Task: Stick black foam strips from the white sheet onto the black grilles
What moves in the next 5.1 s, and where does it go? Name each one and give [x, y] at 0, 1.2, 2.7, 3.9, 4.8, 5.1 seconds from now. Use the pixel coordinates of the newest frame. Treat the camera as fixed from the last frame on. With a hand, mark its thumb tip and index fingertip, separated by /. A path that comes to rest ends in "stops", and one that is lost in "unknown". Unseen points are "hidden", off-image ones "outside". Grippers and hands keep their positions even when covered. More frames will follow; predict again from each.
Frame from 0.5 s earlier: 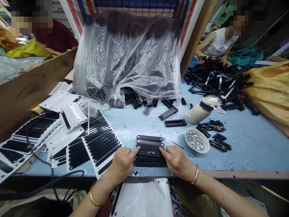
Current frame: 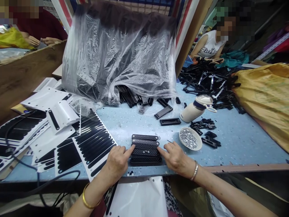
left hand: [122, 154]/[134, 146] [121, 154]/[134, 145] [136, 152]/[141, 148] [127, 157]/[137, 151] [121, 161]/[133, 154] [122, 160]/[133, 154]
right hand: [166, 153]/[158, 149] [166, 156]/[156, 151] [163, 148]/[159, 147] [167, 159]/[159, 156] [167, 159]/[157, 155] [162, 154]/[155, 152]

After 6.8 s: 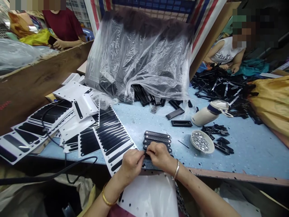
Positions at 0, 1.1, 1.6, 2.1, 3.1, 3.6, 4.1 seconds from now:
left hand: [142, 154]/[146, 156] [145, 154]/[152, 153] unknown
right hand: [148, 151]/[148, 155] [212, 143]/[208, 143] [194, 138]/[191, 139] [199, 150]/[196, 149] [174, 157]/[171, 156] [173, 155]/[173, 156] [171, 154]/[173, 157]

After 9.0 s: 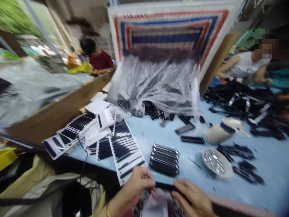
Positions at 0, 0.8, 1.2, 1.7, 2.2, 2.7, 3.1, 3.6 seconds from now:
black foam strip: [164, 187] [165, 172] [160, 170] stops
left hand: [159, 185]/[154, 187] [149, 168]/[152, 165] [149, 168]/[153, 164] [149, 169]/[152, 164] [150, 168]/[153, 164] [150, 168]/[153, 163] [150, 168]/[154, 164] [151, 168]/[157, 166]

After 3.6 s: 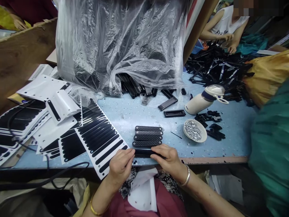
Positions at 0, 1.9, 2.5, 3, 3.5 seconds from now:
white backing sheet: [143, 190] [200, 206] [235, 189] hidden hidden
black foam strip: [143, 152] [149, 153] stops
right hand: [152, 154]/[149, 151] [204, 207]/[203, 213] [230, 177]/[225, 179] [217, 135]/[209, 136] [189, 154]/[185, 146]

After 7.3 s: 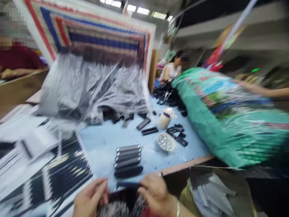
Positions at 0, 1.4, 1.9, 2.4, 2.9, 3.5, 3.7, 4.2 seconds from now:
black foam strip: [128, 184] [128, 168] [126, 168] stops
right hand: [140, 193]/[136, 189] [141, 165]/[137, 165] [134, 165]/[132, 165] [133, 164]/[131, 165] [132, 164]/[130, 165] [132, 165]/[130, 165] [132, 165]/[131, 166] [133, 165]/[130, 163]

